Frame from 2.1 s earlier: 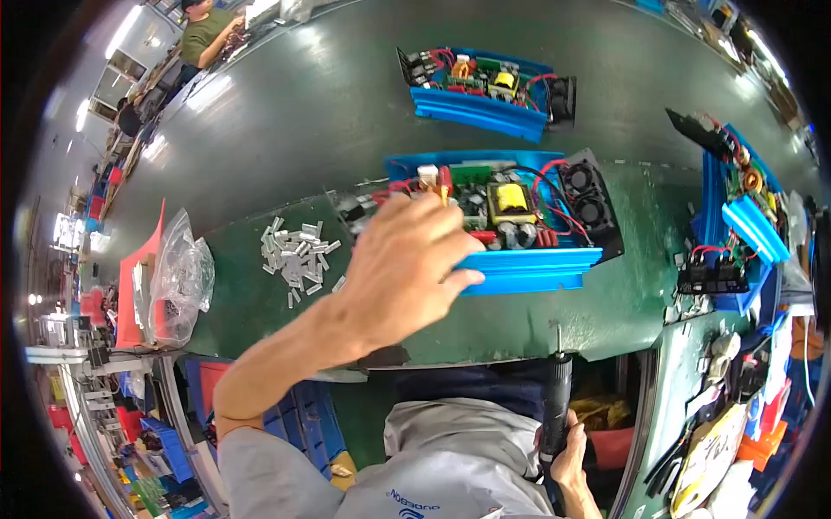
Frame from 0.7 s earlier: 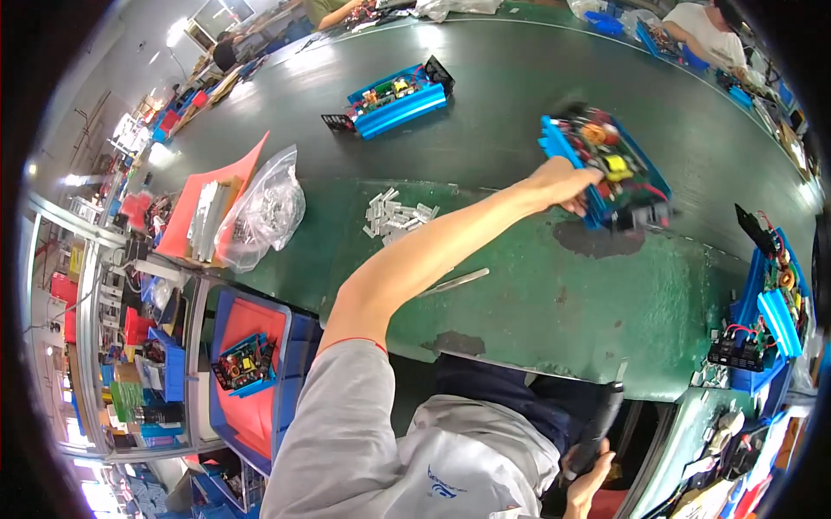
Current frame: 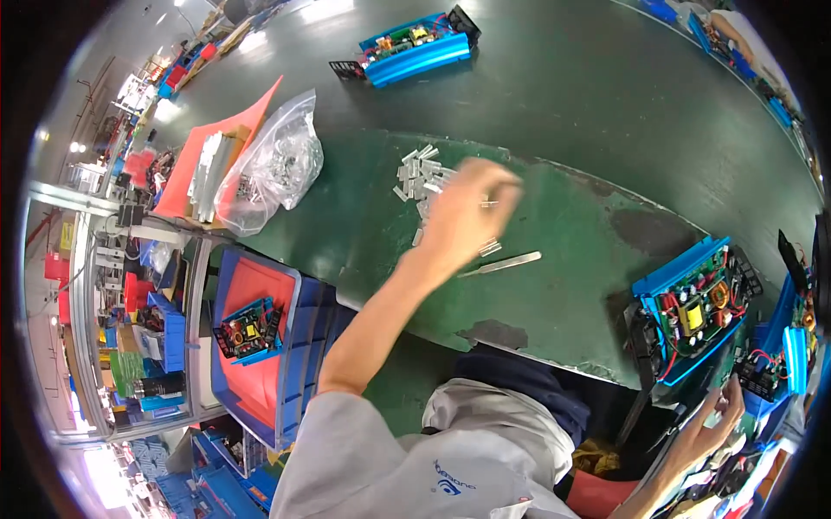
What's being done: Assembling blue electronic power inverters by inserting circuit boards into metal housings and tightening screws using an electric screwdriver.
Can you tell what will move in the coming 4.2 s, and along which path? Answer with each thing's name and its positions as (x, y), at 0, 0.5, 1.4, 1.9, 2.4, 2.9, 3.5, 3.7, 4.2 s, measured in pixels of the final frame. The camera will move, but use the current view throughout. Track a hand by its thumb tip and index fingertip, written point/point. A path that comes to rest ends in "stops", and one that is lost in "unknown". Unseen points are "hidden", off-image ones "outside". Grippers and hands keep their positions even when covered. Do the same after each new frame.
blue power inverter: (692, 311) (692, 311) (642, 271) (641, 269) (641, 269) (612, 287) (621, 287) (619, 286) (626, 281)
black electric screwdriver: hidden hidden (704, 381) (694, 397) (729, 334) (725, 342) stops
metal tweezers: (503, 265) (503, 265) (463, 244) (590, 311) (541, 311) (533, 293) (536, 294) (554, 268) hidden
left hand: (511, 193)/(508, 181) (428, 262)/(431, 248) (458, 255)/(459, 235) (577, 310)/(586, 291) (554, 292)/(547, 256) (549, 289)/(526, 262) (551, 283)/(522, 259) (549, 269)/(529, 249) (398, 249)/(397, 251)
right hand: (714, 393)/(733, 381) (723, 366)/(725, 337) (633, 333)/(636, 316) (677, 424)/(699, 421) (710, 348)/(725, 335) (607, 249)/(614, 237) (620, 272)/(618, 263) (634, 301)/(635, 290) (626, 344)/(630, 330)

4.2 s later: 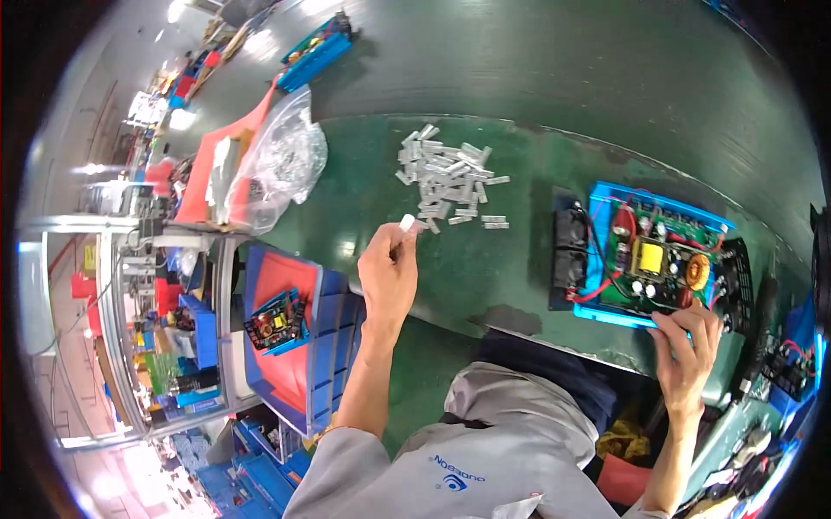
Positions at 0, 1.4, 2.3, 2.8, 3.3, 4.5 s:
black electric screwdriver: (758, 340) (758, 340) (758, 340) (758, 340) (758, 340) (598, 392)
metal tweezers: hidden (593, 360) (604, 286) (608, 308) (643, 328) (611, 269)
small metal clamp bar: (408, 223) (605, 364) (680, 344) (657, 350) (659, 360) hidden
left hand: (411, 231)/(410, 233) (588, 357)/(594, 353) (593, 285)/(595, 277) (611, 293)/(612, 312) (638, 342)/(642, 327) (624, 274)/(627, 264)
right hand: (655, 333)/(659, 318) (599, 376)/(613, 363) (675, 353)/(684, 347) (658, 361)/(659, 350) (657, 368)/(663, 359) (568, 439)/(594, 409)

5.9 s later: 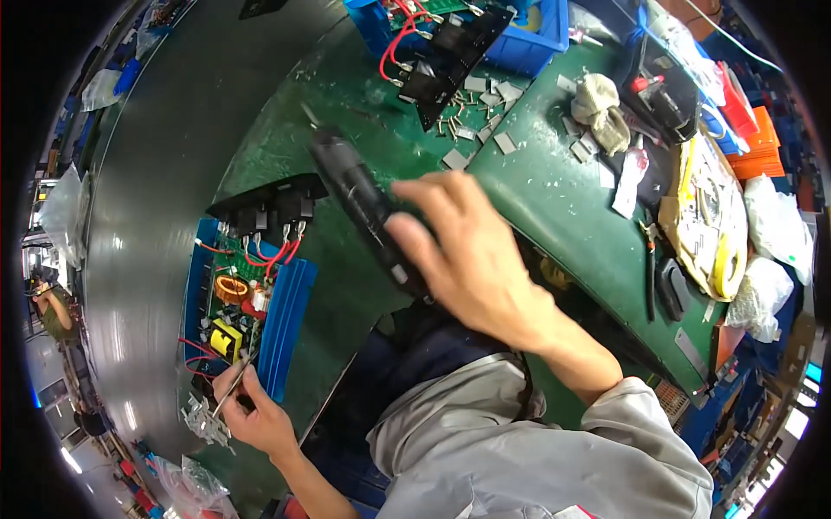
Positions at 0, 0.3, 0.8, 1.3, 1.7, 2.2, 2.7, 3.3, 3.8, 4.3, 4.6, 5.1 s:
black electric screwdriver: (364, 208) (367, 198) (367, 198) (367, 198) (367, 198) (367, 198) (367, 198) (367, 198) (367, 198) (367, 198) (367, 198) (438, 327)
metal tweezers: (234, 385) (232, 383) (237, 381) (244, 376) (250, 375) (267, 393) (271, 411) (274, 420) (259, 423) (273, 415) (268, 406) (235, 386)
small screw: hidden hidden hidden (375, 306) (338, 333) hidden hidden hidden hidden hidden hidden hidden
left hand: (239, 371)/(234, 366) (237, 372)/(230, 366) (244, 364)/(236, 360) (251, 364)/(242, 361) (258, 363)/(244, 363) (273, 371)/(255, 367) (285, 376)/(258, 368) (289, 382)/(259, 370) (271, 390)/(256, 370) (288, 384)/(259, 374) (277, 375)/(254, 371) (248, 365)/(238, 366)
right hand: (400, 228)/(403, 188) (481, 115)/(482, 108) (455, 109)/(486, 110) (385, 308)/(376, 295) (349, 343)/(353, 330) (325, 350)/(320, 353) (333, 352)/(322, 354) (335, 354)/(325, 355) (339, 353)/(327, 358) (330, 353)/(330, 342) (404, 232)/(393, 194) (446, 392)/(439, 349)

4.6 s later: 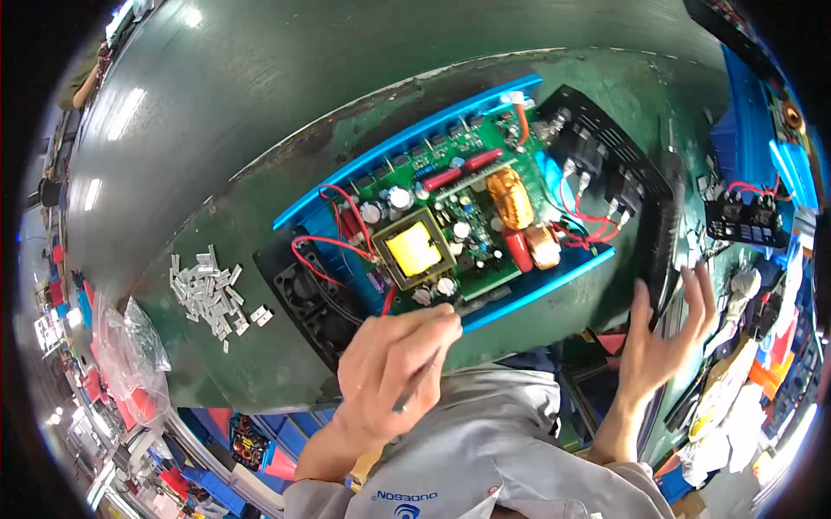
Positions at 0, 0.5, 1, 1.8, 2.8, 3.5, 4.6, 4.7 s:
black electric screwdriver: (666, 234) (578, 352) (500, 375) (509, 378) (526, 385) (527, 389) (679, 263) (681, 235)
metal tweezers: (422, 370) (386, 324) (364, 312) (391, 325) (443, 352) (481, 351) (234, 354) (239, 357)
left hand: (441, 328)/(442, 321) (423, 301)/(413, 297) (399, 293)/(387, 277) (421, 307)/(410, 311) (459, 329)/(457, 321) (444, 341)/(461, 298) (234, 349)/(220, 344) (230, 344)/(219, 341)
right hand: (649, 286)/(682, 270) (545, 405)/(553, 363) (499, 416)/(516, 365) (546, 382)/(497, 384) (534, 436)/(504, 405) (571, 388)/(501, 401) (677, 275)/(682, 247) (687, 246)/(701, 220)

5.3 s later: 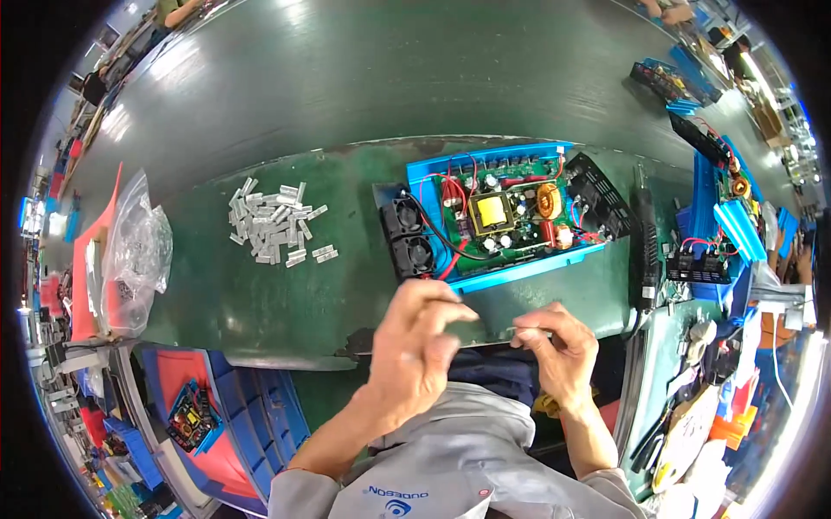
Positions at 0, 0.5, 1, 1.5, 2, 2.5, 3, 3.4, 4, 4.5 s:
black electric screwdriver: (644, 247) (644, 247) (645, 243) (543, 362) (511, 362) (518, 360) (515, 358) (517, 353) (519, 347) (515, 359)
metal tweezers: (344, 296) (453, 287) (441, 274) (451, 273) (459, 282) (462, 284) (444, 279) (436, 262) (433, 258) (454, 287)
small metal clamp bar: (519, 330) (512, 307) hidden hidden hidden hidden hidden hidden hidden hidden
left hand: (451, 329)/(460, 316) (469, 298)/(463, 278) (450, 279)/(444, 267) (460, 274)/(462, 264) (464, 274)/(468, 262) (468, 279)/(474, 266) (461, 272)/(467, 258) (444, 259)/(439, 246) (442, 259)/(439, 245) (460, 276)/(468, 268)
right hand: (513, 333)/(513, 322) (524, 306)/(515, 294) (634, 281)/(655, 262) (520, 422)/(529, 399) (496, 418)/(506, 385) (550, 374)/(488, 395) (531, 394)/(506, 385) (525, 389)/(495, 382) (527, 380)/(495, 377) (542, 374)/(481, 396)

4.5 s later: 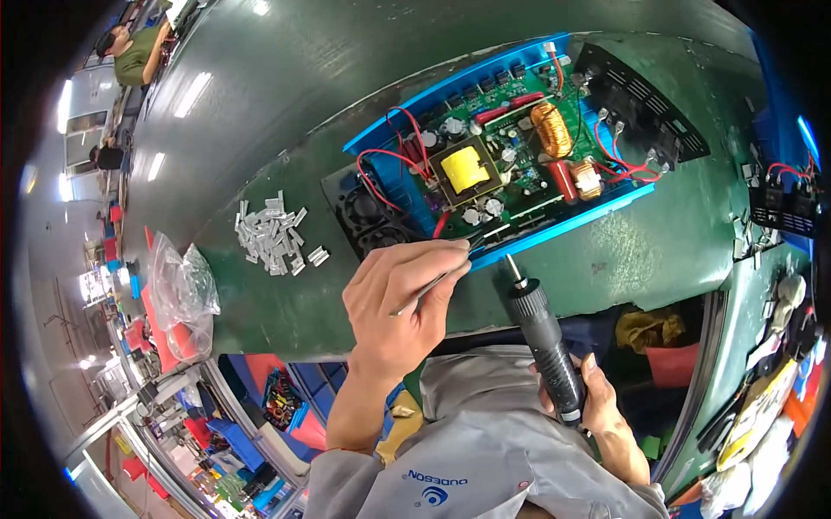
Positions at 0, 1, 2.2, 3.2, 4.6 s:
blue power inverter: hidden hidden hidden outside (205, 217)
black electric screwdriver: (545, 348) (544, 347) (588, 364) (592, 343) (613, 361)
metal tweezers: (439, 279) (502, 307) hidden hidden (465, 85)
left hand: (452, 258)/(449, 254) (468, 283)/(478, 243) (472, 97)/(452, 103) (336, 17)/(322, 5) (440, 89)/(424, 94)
right hand: (593, 350)/(526, 370) (555, 385)/(540, 368) (606, 382)/(578, 367) (622, 356)/(598, 348) (627, 388)/(601, 364)

